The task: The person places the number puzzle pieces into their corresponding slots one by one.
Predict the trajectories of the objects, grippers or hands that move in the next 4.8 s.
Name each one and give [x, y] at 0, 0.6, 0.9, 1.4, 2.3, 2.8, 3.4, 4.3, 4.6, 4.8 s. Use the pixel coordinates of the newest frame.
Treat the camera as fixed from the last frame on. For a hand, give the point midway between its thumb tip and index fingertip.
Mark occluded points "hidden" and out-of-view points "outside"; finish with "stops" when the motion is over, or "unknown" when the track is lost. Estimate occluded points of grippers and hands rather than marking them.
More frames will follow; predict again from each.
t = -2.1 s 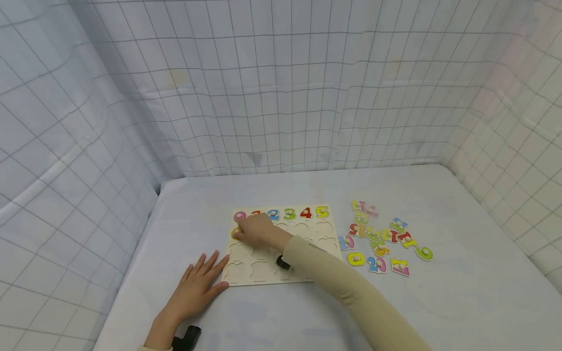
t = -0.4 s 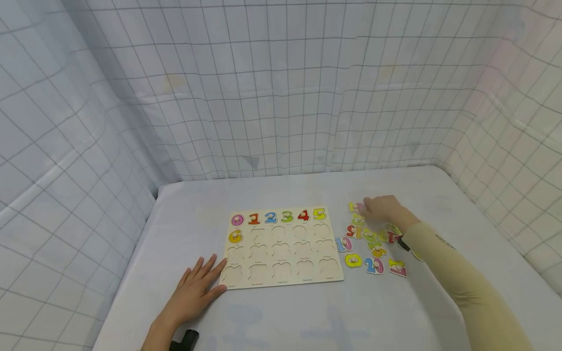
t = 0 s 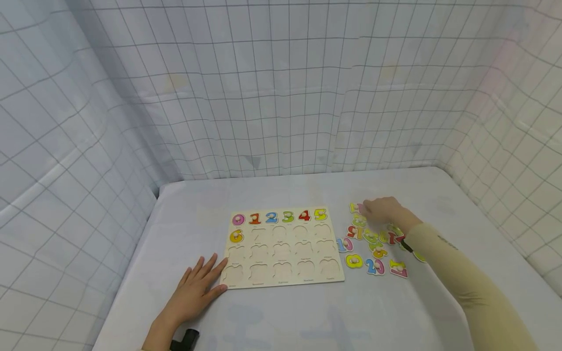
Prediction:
pink number 7 piece: [365, 210] hidden hidden hidden hidden hidden [258, 234] stops
right hand: [354, 209] [349, 208] [331, 210] [285, 220] [255, 228] [252, 231] [256, 230] [337, 222] [361, 223] [368, 227]

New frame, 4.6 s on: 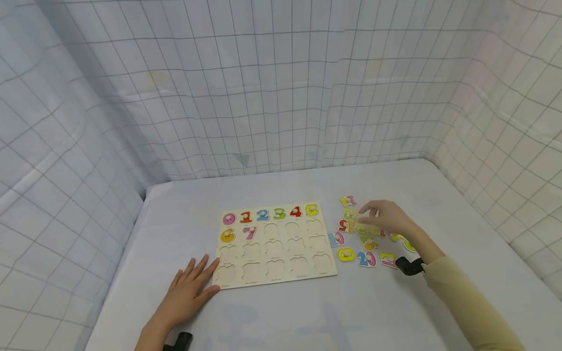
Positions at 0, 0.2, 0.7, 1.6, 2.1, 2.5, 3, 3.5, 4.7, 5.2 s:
yellow number 8 piece: [346, 254] [346, 254] [346, 254] [342, 244] [291, 227] [273, 230] stops
right hand: [350, 218] [357, 221] [348, 244] [330, 244] [281, 227] [265, 229] [261, 231] [261, 231] [350, 209] [373, 221]

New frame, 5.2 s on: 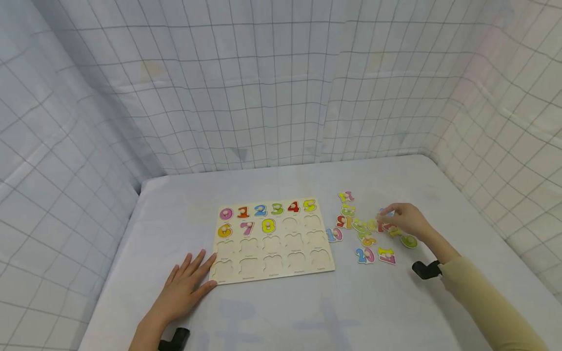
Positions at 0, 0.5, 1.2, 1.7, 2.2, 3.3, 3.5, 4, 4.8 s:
green number 9 piece: [408, 241] [408, 241] [410, 242] [410, 242] [409, 240] [301, 218] [294, 219] [289, 223] [289, 223]
right hand: [371, 217] [382, 216] [397, 235] [400, 243] [402, 243] [294, 220] [286, 221] [280, 225] [280, 225]

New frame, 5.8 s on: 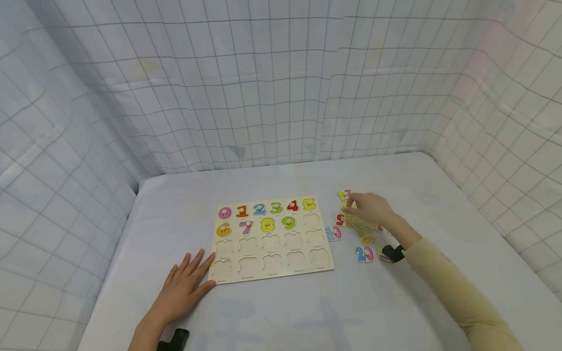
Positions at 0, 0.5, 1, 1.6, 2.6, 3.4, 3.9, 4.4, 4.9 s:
blue and pink number 10 piece: [334, 233] [333, 234] [333, 232] [318, 221] [310, 220] stops
yellow and red number 11 piece: [392, 227] [392, 227] [392, 227] [392, 227] [392, 227] [393, 228] [393, 228] [395, 226] [352, 220]
right hand: [335, 212] [325, 232] [325, 232] [309, 221] [302, 221] [355, 220] [380, 228] [386, 227] [343, 222]

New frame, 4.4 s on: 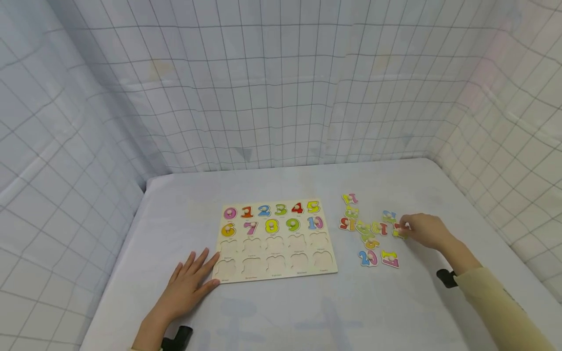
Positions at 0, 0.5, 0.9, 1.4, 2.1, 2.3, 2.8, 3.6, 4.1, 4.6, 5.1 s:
yellow and red number 11 piece: [400, 230] [357, 224] [294, 225] [246, 243] [225, 248] stops
right hand: [390, 232] [347, 225] [287, 226] [240, 242] [219, 249] [218, 250] [226, 249] [325, 209] [362, 212] [368, 233] [378, 244]

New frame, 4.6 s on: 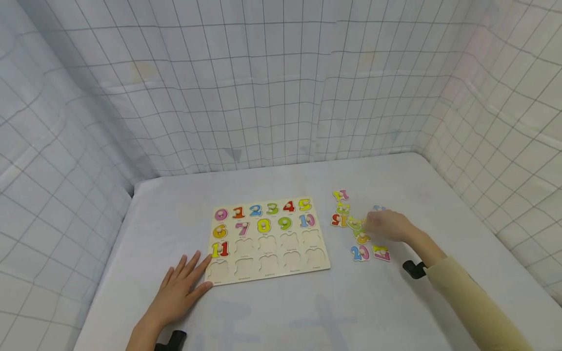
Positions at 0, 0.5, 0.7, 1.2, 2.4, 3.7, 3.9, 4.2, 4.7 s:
green and blue number 12 piece: [378, 210] [378, 210] [378, 210] [380, 211] [316, 216] [242, 247] stops
right hand: [358, 228] [369, 239] [372, 232] [375, 212] [309, 216] [236, 244] [236, 244] [248, 233] [318, 205]

